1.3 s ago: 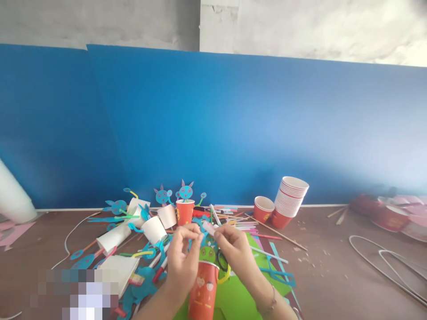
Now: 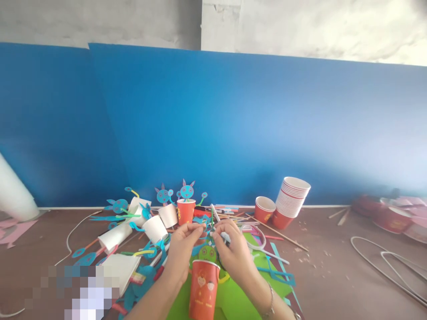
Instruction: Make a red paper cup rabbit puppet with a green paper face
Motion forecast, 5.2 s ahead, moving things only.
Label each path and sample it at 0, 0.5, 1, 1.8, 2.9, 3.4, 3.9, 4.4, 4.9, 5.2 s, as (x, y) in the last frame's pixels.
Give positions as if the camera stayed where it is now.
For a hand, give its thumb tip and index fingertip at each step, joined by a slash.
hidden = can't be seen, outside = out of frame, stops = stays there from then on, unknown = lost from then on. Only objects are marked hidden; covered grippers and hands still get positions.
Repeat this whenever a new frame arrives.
white and blue glue tube: hidden hidden hidden hidden hidden hidden hidden (212, 237) (205, 243) (205, 243)
small green paper ear: (206, 226) (209, 231) (208, 234) (206, 228) (208, 231) (209, 233) (209, 236) (210, 241) (210, 246) (213, 244)
left hand: (206, 228)/(204, 228) (211, 233)/(206, 232) (211, 238)/(203, 227) (207, 230)/(207, 238) (208, 233)/(210, 239) (208, 234)/(211, 240) (204, 239)/(208, 243) (205, 243)/(210, 246) (196, 240)/(199, 247) (200, 251)/(204, 249)
right hand: (216, 232)/(215, 239) (215, 232)/(216, 239) (214, 235)/(211, 232) (214, 231)/(211, 224) (215, 232)/(210, 239) (218, 232)/(213, 238) (225, 238)/(212, 237) (217, 244)/(210, 241) (212, 246)/(213, 251) (214, 247)/(216, 249)

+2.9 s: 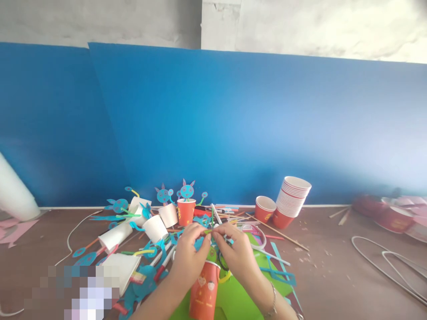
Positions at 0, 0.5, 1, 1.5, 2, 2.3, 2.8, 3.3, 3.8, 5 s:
red paper cup puppet with green face and straw arms: (205, 292) (205, 292) (205, 292) (205, 292) (208, 289) (211, 290) (209, 297) (209, 298) (211, 297) (186, 294)
white tape roll: (228, 243) (227, 241) hidden hidden hidden hidden hidden hidden hidden (253, 238)
white and blue glue tube: hidden hidden hidden (212, 237) (205, 242) (205, 242) hidden hidden hidden (209, 240)
small green paper ear: (208, 231) (209, 232) (209, 236) (210, 241) (210, 246) (213, 243) (215, 235) (214, 235) (213, 240) (186, 231)
left hand: (208, 233)/(211, 238) (208, 234)/(211, 239) (204, 239)/(208, 243) (206, 243)/(211, 246) (196, 240)/(200, 246) (200, 250)/(204, 248) (207, 256)/(207, 250) (208, 255)/(207, 249) (210, 258)/(208, 252) (192, 239)/(184, 245)
right hand: (216, 232)/(210, 239) (218, 231)/(213, 238) (225, 237)/(213, 236) (217, 244)/(210, 241) (212, 246)/(214, 250) (214, 247)/(216, 249) (215, 233)/(218, 238) (213, 238)/(216, 242) (217, 248)/(210, 237) (216, 249)/(212, 241)

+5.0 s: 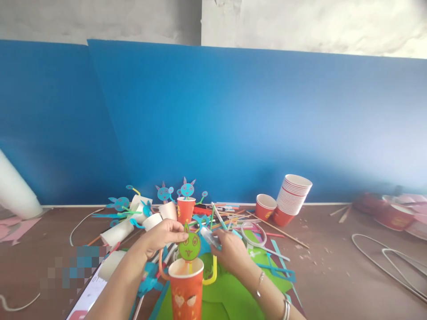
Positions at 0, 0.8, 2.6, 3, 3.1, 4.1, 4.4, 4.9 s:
red paper cup puppet with green face and straw arms: (187, 291) (186, 303) (186, 293) stops
white and blue glue tube: (210, 238) (220, 237) (220, 237) (217, 235) (216, 235) (215, 231) (218, 232) (211, 266)
small green paper ear: (187, 228) (191, 249) hidden hidden hidden hidden hidden hidden
small green paper ear: hidden hidden hidden (205, 233) (204, 233) (199, 225) (202, 226) (203, 226)
left hand: (193, 237)/(185, 243) (190, 258)/(191, 250) (203, 236)/(210, 233) (201, 235)/(202, 238) (200, 234)/(202, 237) (199, 228)/(202, 231) (200, 229)/(203, 233) (201, 231)/(203, 234)
right hand: (217, 247)/(213, 239) (222, 268)/(217, 270) (250, 234)/(244, 241) (219, 242)/(221, 232) (220, 240)/(221, 231) (217, 236)/(218, 232) (217, 233)/(218, 231) (241, 247)/(235, 249)

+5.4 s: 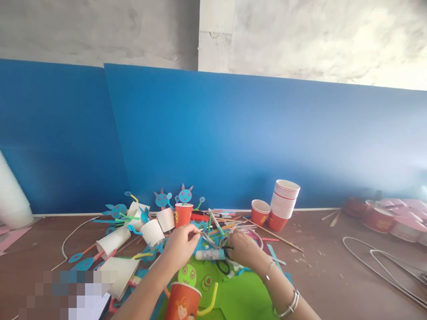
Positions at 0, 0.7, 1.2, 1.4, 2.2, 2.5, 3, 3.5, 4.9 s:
white tape roll: hidden (225, 244) (217, 228) (215, 227) (213, 232) (210, 228) (210, 233) (209, 232) (205, 224)
left hand: (198, 235)/(201, 239) (198, 235)/(201, 239) (198, 231)/(207, 229) (197, 230)/(206, 224) (202, 233)/(210, 220) (197, 227)/(204, 219) (198, 230)/(208, 225) (198, 228)/(207, 224) (193, 224)/(200, 221)
right hand: (234, 249)/(230, 249) (236, 260)/(226, 256) (219, 238)/(217, 235) (217, 239)/(213, 230) (211, 239)/(209, 245) (214, 237)/(208, 237) (213, 238)/(205, 234) (217, 237)/(206, 232) (235, 243)/(237, 251)

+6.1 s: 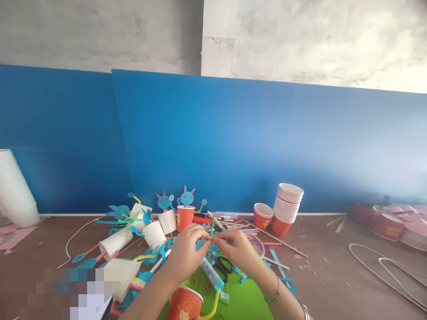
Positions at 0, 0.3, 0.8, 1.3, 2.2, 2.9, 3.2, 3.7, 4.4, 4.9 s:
white tape roll: hidden hidden (221, 235) (226, 251) stops
small green paper ear: (211, 238) (213, 236) (206, 226) (211, 230) (216, 240) (215, 234) (214, 235) (215, 239) stops
left hand: (208, 240)/(211, 243) (209, 238)/(212, 241) (205, 226)/(207, 230) (211, 230)/(213, 231) (214, 246)/(221, 247) (213, 236)/(215, 233) (213, 238)/(217, 235) (215, 238)/(216, 238) (214, 244)/(214, 257) (214, 247)/(215, 260)
right hand: (214, 239)/(214, 253) (215, 240)/(217, 251) (221, 241)/(222, 251) (213, 231)/(214, 236) (217, 232)/(219, 238) (215, 232)/(221, 220) (219, 235)/(221, 219) (219, 239)/(218, 221) (215, 232)/(221, 220) (215, 237)/(218, 224)

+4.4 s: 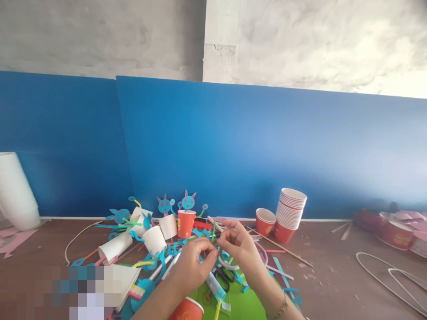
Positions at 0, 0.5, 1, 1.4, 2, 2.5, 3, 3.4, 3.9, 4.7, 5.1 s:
red paper cup puppet with green face and straw arms: (187, 311) (187, 311) (187, 311) (187, 311) (187, 311) (187, 311) (182, 316) (185, 318) outside (202, 318) (202, 318)
small green paper ear: (217, 246) (216, 246) (215, 246) (216, 243) (214, 244) (219, 239) (216, 243) (215, 244) (215, 244) (208, 256) (208, 255)
left hand: (215, 251)/(215, 265) (214, 254)/(216, 268) (215, 255)/(217, 270) (215, 249)/(213, 247) (210, 246)/(208, 250) (190, 254)/(188, 255) (183, 278)/(191, 263) (191, 291)/(191, 273) (191, 286)/(192, 275) (207, 255)/(201, 251) (207, 255)/(200, 251)
right hand: (216, 238)/(222, 225) (216, 243)/(219, 230) (215, 246)/(219, 231) (219, 241)/(221, 230) (211, 252)/(210, 237) (220, 243)/(221, 240) (219, 244)/(221, 244) (215, 247)/(218, 247) (214, 247)/(217, 247) (210, 260)/(211, 258) (209, 261)/(210, 259)

